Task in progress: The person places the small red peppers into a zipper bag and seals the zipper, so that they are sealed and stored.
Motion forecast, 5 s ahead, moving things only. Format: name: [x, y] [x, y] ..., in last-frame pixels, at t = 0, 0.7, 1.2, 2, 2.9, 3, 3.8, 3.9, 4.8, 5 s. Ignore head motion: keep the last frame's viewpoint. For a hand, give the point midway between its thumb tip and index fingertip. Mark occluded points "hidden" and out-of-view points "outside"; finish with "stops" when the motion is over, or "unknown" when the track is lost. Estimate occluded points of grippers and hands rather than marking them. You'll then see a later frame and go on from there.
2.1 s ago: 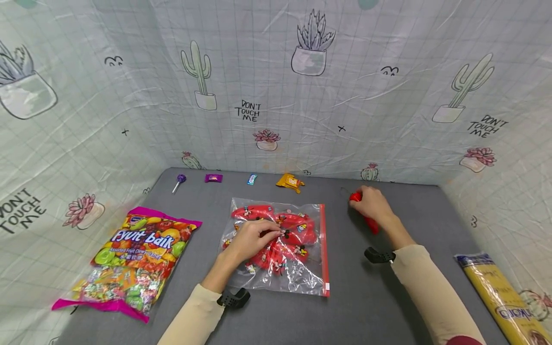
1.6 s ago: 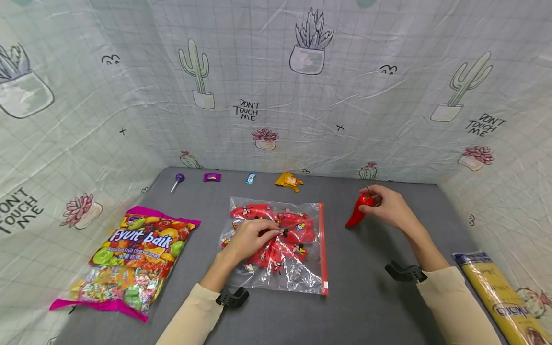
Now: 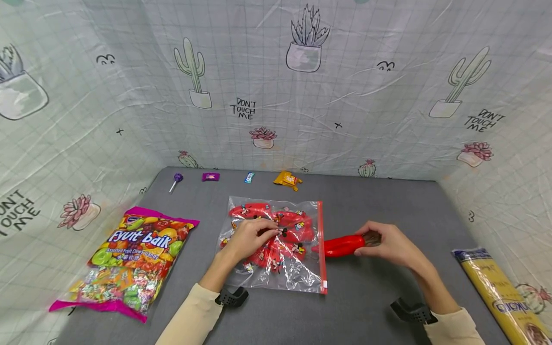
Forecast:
small red pepper: [344, 245] [328, 251] [304, 250] [289, 248] hidden hidden hidden hidden hidden hidden
clear zipper bag with red seal: [274, 244] [274, 245] [274, 245] [274, 244] [276, 247] [276, 248] [276, 248] [276, 248] [295, 224] [297, 218]
left hand: [277, 231] [277, 231] [277, 232] [276, 230] [285, 233] [291, 237] [322, 287] [322, 287] [264, 216] [243, 204]
right hand: [355, 246] [338, 252] [315, 251] [317, 233] [321, 210] [321, 211] [322, 212] [323, 212] [355, 206] [366, 203]

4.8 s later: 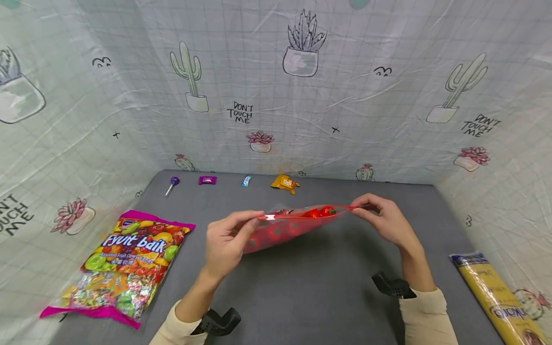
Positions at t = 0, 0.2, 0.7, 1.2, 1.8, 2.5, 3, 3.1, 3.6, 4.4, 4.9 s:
clear zipper bag with red seal: [291, 228] [292, 223] [294, 229] [293, 229] [291, 230] [290, 233] [285, 236] [284, 236] [281, 243] [293, 242] [298, 208]
left hand: [258, 221] [237, 209] [227, 203] [226, 201] [225, 201] [221, 207] [212, 206] [210, 205] [205, 203] [217, 208] [232, 191]
right hand: [352, 210] [362, 207] [374, 207] [368, 198] [261, 201] [229, 211] [260, 214] [274, 214] [346, 226] [370, 215] [371, 195]

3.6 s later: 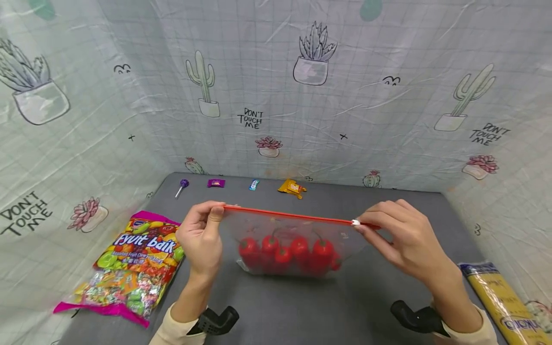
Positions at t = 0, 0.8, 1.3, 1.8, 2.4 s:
clear zipper bag with red seal: [291, 244] [302, 244] [307, 211] [307, 251] [305, 274]
left hand: [218, 204] [229, 209] [243, 193] [245, 283] [246, 287]
right hand: [355, 229] [378, 219] [379, 200] [372, 287] [357, 292]

